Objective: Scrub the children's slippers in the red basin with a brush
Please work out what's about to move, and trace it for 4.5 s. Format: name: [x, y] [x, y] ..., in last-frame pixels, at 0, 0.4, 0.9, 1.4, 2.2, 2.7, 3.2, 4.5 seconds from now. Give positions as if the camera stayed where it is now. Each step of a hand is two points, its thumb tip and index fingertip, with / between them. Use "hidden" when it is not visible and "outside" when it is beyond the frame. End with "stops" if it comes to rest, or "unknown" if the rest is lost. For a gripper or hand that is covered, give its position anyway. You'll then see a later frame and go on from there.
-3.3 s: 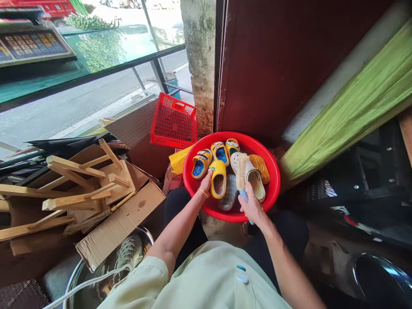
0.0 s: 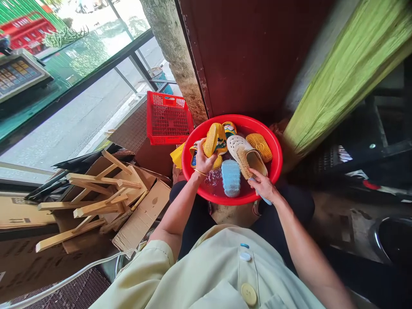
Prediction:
scrub brush with blue handle: [247, 167] [244, 169] [242, 162] [240, 156] [240, 160] [237, 169] [232, 166] [254, 137]
yellow child's slipper with green cartoon: [213, 140] [218, 160] [222, 175] [225, 169] [217, 172] hidden hidden [210, 168]
white perforated clog: [248, 154] [248, 154] [248, 154] [248, 154] [248, 154] [248, 154] [248, 154] [239, 150]
left hand: [219, 153]/[205, 137] [218, 161]/[221, 157] [220, 178]/[221, 165] [226, 183]/[221, 166] [212, 172]/[212, 165] [224, 173]/[222, 166] [219, 175]/[221, 168] [233, 153]/[233, 142]

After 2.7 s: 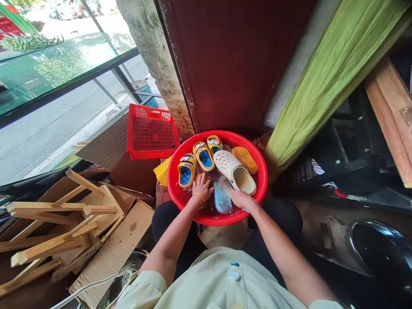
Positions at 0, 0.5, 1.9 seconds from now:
scrub brush with blue handle: [225, 185] [221, 181] [241, 154]
left hand: [213, 189]/[210, 182] [208, 191]/[209, 184] [221, 168]/[221, 158]
right hand: [232, 196]/[229, 195] [229, 195]/[226, 186] [242, 170]/[246, 161]

